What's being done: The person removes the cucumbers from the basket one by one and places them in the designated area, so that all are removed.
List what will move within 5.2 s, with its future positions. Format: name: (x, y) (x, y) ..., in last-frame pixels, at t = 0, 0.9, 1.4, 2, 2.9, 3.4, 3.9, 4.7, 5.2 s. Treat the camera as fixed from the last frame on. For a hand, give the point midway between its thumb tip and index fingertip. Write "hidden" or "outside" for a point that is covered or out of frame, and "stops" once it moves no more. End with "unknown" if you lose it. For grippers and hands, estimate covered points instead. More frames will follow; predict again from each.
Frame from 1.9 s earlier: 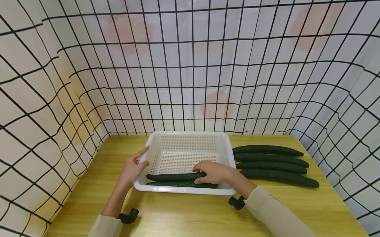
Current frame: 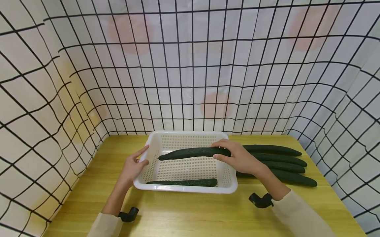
dark green cucumber: (198, 152) (246, 156) (268, 163) (276, 174) (277, 182) (279, 185) stops
right hand: (214, 152) (263, 157) (286, 164) (292, 175) (285, 183) (280, 176) (257, 158) (223, 155) (204, 162)

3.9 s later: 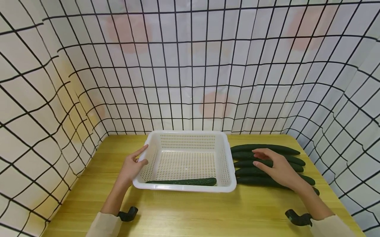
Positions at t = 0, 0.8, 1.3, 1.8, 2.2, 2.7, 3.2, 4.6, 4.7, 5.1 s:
dark green cucumber: (183, 182) (183, 182) (183, 182) (183, 182) (183, 182) (183, 183) (185, 180) (210, 157) (214, 157) (233, 156)
right hand: (256, 157) (222, 155) (203, 161) (192, 168) (191, 178) (195, 184) (192, 179) (225, 158) (228, 157) (246, 158)

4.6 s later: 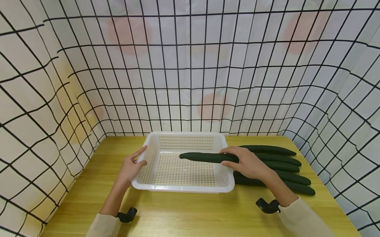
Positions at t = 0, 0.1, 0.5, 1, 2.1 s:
dark green cucumber: (209, 157) (212, 157) (231, 157) (252, 162) (265, 188)
right hand: (223, 158) (226, 158) (244, 159) (264, 165) (276, 188)

